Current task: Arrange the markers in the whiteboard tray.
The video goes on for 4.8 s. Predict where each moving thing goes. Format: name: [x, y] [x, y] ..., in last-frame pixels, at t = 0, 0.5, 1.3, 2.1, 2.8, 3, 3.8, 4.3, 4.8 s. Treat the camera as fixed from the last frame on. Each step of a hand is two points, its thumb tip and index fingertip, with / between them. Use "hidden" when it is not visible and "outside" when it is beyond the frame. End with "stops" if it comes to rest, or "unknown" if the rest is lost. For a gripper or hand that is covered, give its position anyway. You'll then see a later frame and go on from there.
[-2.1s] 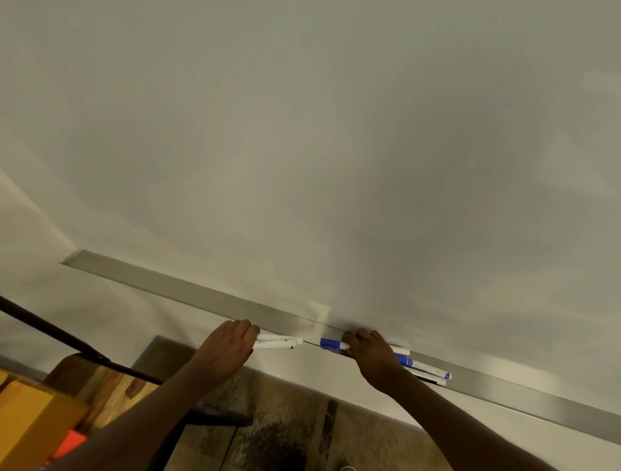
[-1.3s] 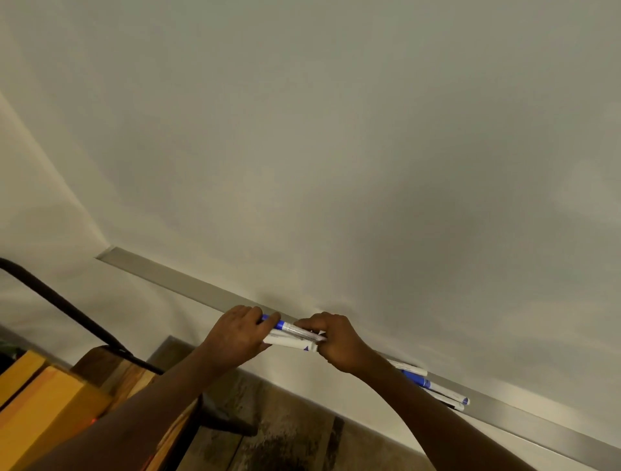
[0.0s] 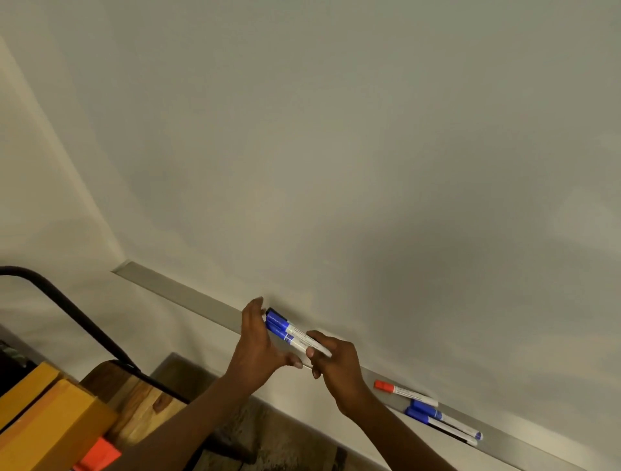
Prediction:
blue-capped white marker: [299, 333] [298, 331] [294, 353] [292, 357] stops
black-capped white marker: [293, 339] [285, 346] [257, 362] [265, 355] [266, 348] [273, 347] [297, 349] stops
blue-capped white marker: [297, 345] [291, 361] [266, 371] [272, 363] [274, 357] [278, 358] [261, 355] [265, 351] [265, 349]
left hand: [304, 353]/[265, 300] [280, 334]/[280, 332] [251, 348]/[249, 349] [258, 342]/[255, 341] [261, 334]/[258, 334] [265, 332]/[263, 334] [242, 335]/[246, 338] [246, 332]/[250, 334] [244, 330]/[248, 333]
right hand: [307, 346]/[301, 335] [309, 346]/[300, 348] [301, 364]/[299, 347] [309, 377]/[306, 370] [287, 351]/[288, 342] [291, 355]/[287, 347] [319, 372]/[314, 370] [312, 388]/[313, 370] [296, 385]/[298, 364]

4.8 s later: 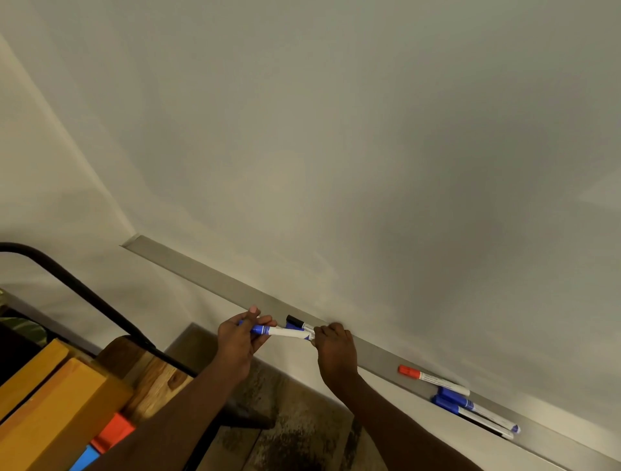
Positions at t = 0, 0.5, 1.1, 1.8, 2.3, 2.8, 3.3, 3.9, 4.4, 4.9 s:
blue-capped white marker: [279, 331] [281, 331] [299, 334] [316, 323] [318, 324] [321, 325] [328, 330] stops
red-capped marker: [434, 381] [434, 381] [434, 381] [434, 381] [434, 381] [434, 381] [434, 381] [434, 381] [450, 401] [406, 366]
blue-capped white marker: [478, 410] [478, 410] [478, 410] [478, 410] [478, 410] [478, 410] [478, 410] [478, 410] [457, 395] [433, 377]
blue-capped marker with black label: [473, 417] [473, 417] [473, 417] [473, 417] [473, 417] [473, 417] [473, 417] [473, 417] [476, 420] [437, 384]
left hand: [257, 311]/[261, 313] [259, 310]/[263, 310] [280, 304]/[291, 303] [286, 327]/[280, 311] [301, 336]/[292, 311] [306, 337]/[297, 311] [348, 373]/[343, 349] [417, 398]/[407, 374] [434, 405]/[421, 379] [448, 379]/[436, 356]
right hand: [314, 367]/[316, 345] [313, 359]/[315, 341] [301, 331]/[303, 324] [306, 364]/[321, 339] [313, 358]/[321, 342] [319, 358]/[324, 343] [405, 412]/[399, 378] [461, 428]/[467, 406] [460, 440]/[468, 420] [427, 382]/[425, 365]

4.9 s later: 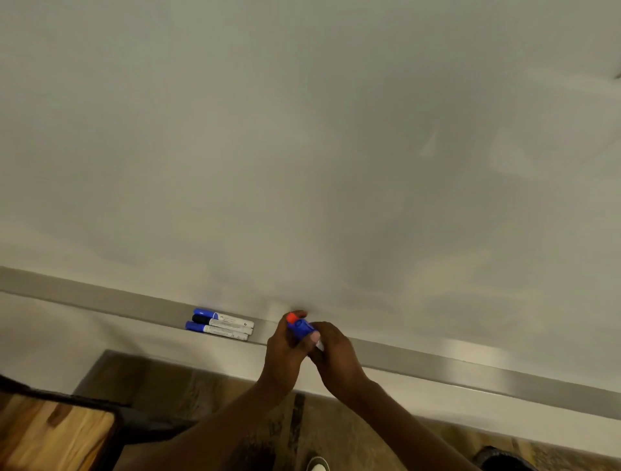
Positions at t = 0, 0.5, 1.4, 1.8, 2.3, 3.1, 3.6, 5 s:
red-capped marker: [306, 332] [249, 335] [257, 342] [285, 339] [276, 341] [273, 341] hidden [270, 343]
blue-capped white marker: [312, 335] [255, 336] [200, 335] [179, 349] [182, 342] [200, 326] [215, 328] [213, 337]
blue-capped marker with black label: [310, 340] [254, 342] [203, 332] [178, 344] [185, 338] [201, 331] [215, 325] [276, 335]
left hand: [316, 333]/[308, 316] [255, 324]/[252, 320] [187, 319]/[187, 319] [161, 330]/[161, 331] [169, 322]/[171, 322] [189, 315]/[185, 317] [204, 307]/[212, 310] [185, 318]/[194, 319]
right hand: [303, 341]/[303, 326] [244, 348]/[246, 324] [271, 360]/[261, 332] [300, 350]/[290, 342] [286, 344]/[282, 347] [271, 341]/[273, 332] [230, 333]/[225, 326] [295, 339]/[288, 331]

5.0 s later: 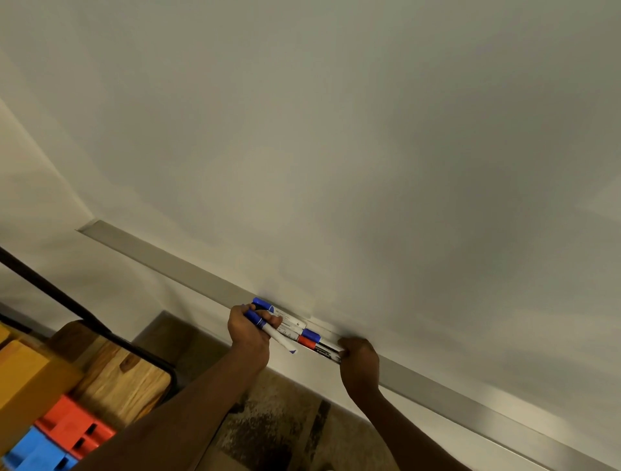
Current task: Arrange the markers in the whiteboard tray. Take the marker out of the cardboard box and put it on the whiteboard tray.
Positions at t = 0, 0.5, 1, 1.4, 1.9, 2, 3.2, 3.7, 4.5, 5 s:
blue-capped white marker: [270, 330] [275, 332] [277, 328] [291, 327] [319, 320] [321, 326] [330, 338] stops
left hand: [250, 307]/[258, 309] [257, 307]/[264, 309] [262, 306]/[270, 306] [274, 302]/[286, 304] [297, 300]/[287, 306] [294, 308]/[276, 301] [276, 334]/[259, 303] [282, 325]/[260, 298] [278, 317]/[256, 285] [229, 321]/[198, 289]
right hand: [345, 353]/[338, 342] [321, 359]/[321, 334] [316, 374]/[316, 356] [288, 337]/[295, 325] [319, 346]/[326, 331] [322, 342]/[329, 331] [327, 381]/[339, 362] [326, 388]/[341, 361] [329, 379]/[333, 359] [239, 350]/[249, 299]

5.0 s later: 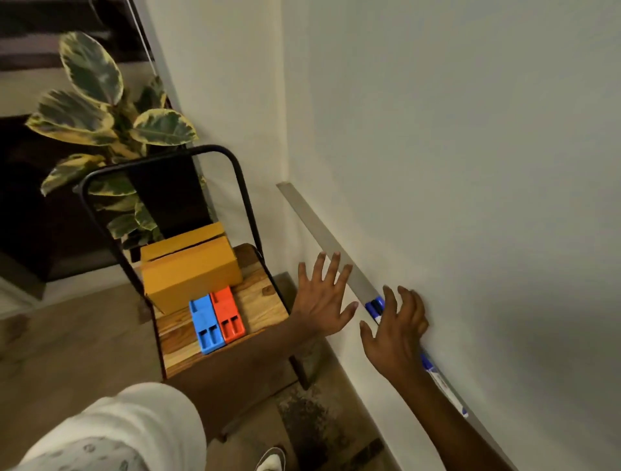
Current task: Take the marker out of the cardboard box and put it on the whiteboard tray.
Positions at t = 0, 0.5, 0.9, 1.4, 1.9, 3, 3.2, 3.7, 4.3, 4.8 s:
yellow cardboard box: [190, 267] [190, 267] [190, 267] [185, 262] [181, 258] [187, 260] [188, 261] [191, 261] [189, 260] [179, 257]
left hand: [359, 300]/[346, 262] [248, 274]/[230, 242] [166, 273]/[155, 242] [162, 288]/[156, 264] [145, 238]/[152, 237] [142, 227]/[148, 217] [163, 240]/[169, 241] [180, 255]/[175, 240] [154, 258]/[167, 239] [127, 271]/[153, 238]
right hand: [355, 328]/[384, 291] [258, 297]/[270, 255] [189, 287]/[189, 244] [176, 281]/[174, 252] [172, 284]/[175, 257] [196, 275]/[183, 269] [191, 266]/[188, 267] [218, 252]/[216, 247] [224, 241]/[229, 241] [199, 262]/[188, 249]

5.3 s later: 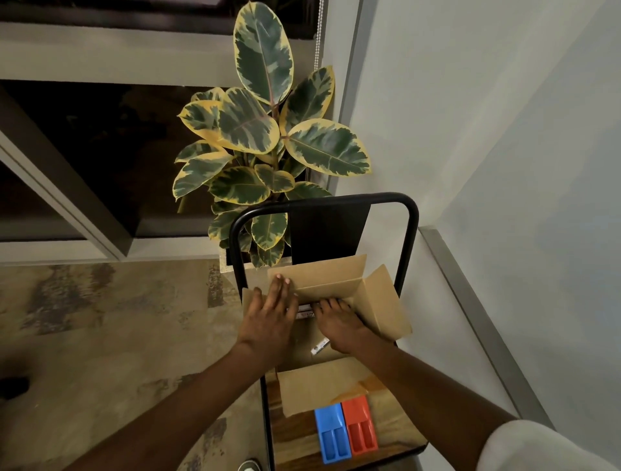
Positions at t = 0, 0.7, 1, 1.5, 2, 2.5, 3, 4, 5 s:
blue-capped white marker: [330, 337] [332, 329] [325, 330] [343, 383] outside outside hidden outside outside
black-capped white marker: [314, 313] [324, 328] [316, 332] [328, 383] outside outside hidden hidden outside
blue-capped marker with black label: [311, 307] [312, 330] [313, 346] [314, 386] outside outside hidden outside outside
left hand: [294, 328]/[295, 286] [294, 333]/[296, 296] [309, 317]/[304, 317] [338, 305]/[345, 329] [425, 379]/[440, 394] outside outside outside outside
right hand: [332, 325]/[316, 299] [321, 330]/[318, 326] [320, 337]/[321, 339] [316, 344]/[308, 344] [373, 413]/[368, 389] outside outside outside outside

